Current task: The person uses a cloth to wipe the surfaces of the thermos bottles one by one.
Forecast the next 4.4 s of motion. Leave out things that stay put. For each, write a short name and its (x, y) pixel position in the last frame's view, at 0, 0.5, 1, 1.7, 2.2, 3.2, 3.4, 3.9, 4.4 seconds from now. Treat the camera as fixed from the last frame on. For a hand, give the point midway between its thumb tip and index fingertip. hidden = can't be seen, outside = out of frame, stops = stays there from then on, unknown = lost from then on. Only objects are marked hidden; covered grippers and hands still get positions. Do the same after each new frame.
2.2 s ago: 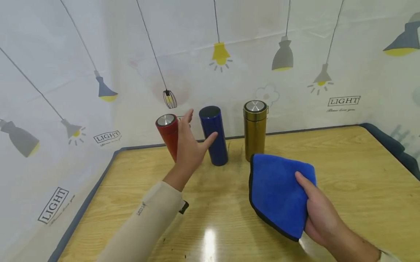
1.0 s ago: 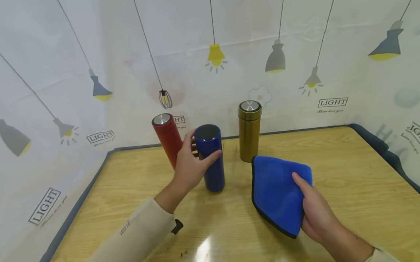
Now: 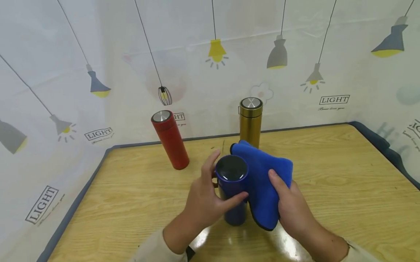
blue cloth with black trim: (266, 183) (261, 186) (261, 192) (261, 192) (261, 192) (264, 187) (263, 188) (264, 187) (260, 192)
right hand: (264, 168) (249, 175) (246, 182) (245, 182) (248, 178) (255, 181) (252, 181) (255, 179) (251, 181)

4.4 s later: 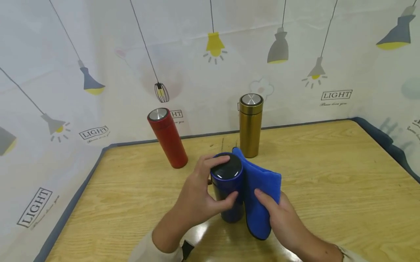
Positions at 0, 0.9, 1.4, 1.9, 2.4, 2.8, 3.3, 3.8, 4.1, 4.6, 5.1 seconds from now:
left hand: (232, 174) (231, 169) (231, 169) (231, 169) (228, 168) stops

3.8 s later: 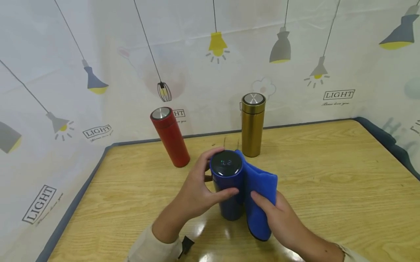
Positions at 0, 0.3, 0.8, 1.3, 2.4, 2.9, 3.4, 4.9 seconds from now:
blue cloth with black trim: (260, 194) (262, 191) (265, 188) (261, 190) (268, 187) (267, 185) (259, 193) (265, 185)
left hand: (229, 167) (229, 166) (228, 165) (227, 167) (236, 169) (235, 170) (231, 171) (238, 171)
right hand: (248, 181) (253, 180) (255, 180) (250, 179) (257, 180) (254, 181) (244, 192) (248, 186)

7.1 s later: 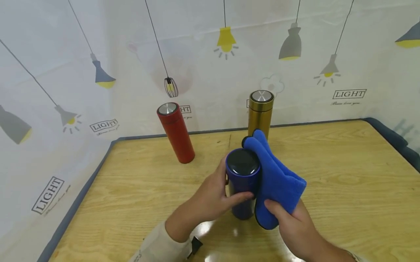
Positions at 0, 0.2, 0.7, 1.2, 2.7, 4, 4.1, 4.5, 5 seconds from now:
blue thermos bottle: (243, 183) (242, 184) (243, 183) (243, 185) (243, 209) (243, 213) (242, 215) (243, 208) (241, 182)
blue cloth with black trim: (277, 180) (273, 184) (271, 186) (276, 147) (246, 165) (246, 168) (243, 168) (246, 166) (282, 176)
right hand: (262, 184) (257, 184) (257, 181) (269, 144) (243, 176) (242, 181) (240, 182) (243, 176) (282, 161)

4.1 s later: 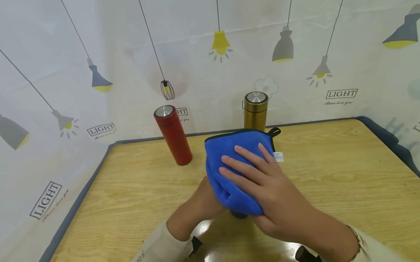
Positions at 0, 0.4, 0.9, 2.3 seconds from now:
blue thermos bottle: (239, 214) (240, 207) (237, 182) (207, 183)
blue cloth with black trim: (239, 167) (241, 165) (277, 174) (248, 224)
left hand: (240, 177) (241, 176) (238, 166) (201, 165)
right hand: (236, 181) (239, 175) (277, 160) (244, 196)

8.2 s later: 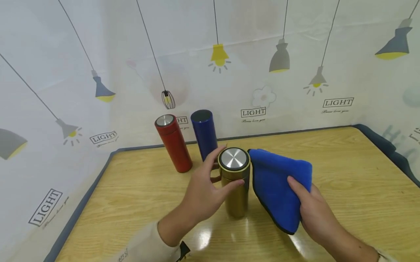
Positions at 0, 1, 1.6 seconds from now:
gold thermos bottle: (236, 183) (238, 191) (238, 192)
blue cloth with black trim: (279, 186) (266, 185) (264, 188)
left hand: (235, 160) (239, 171) (239, 173)
right hand: (282, 170) (253, 181) (252, 180)

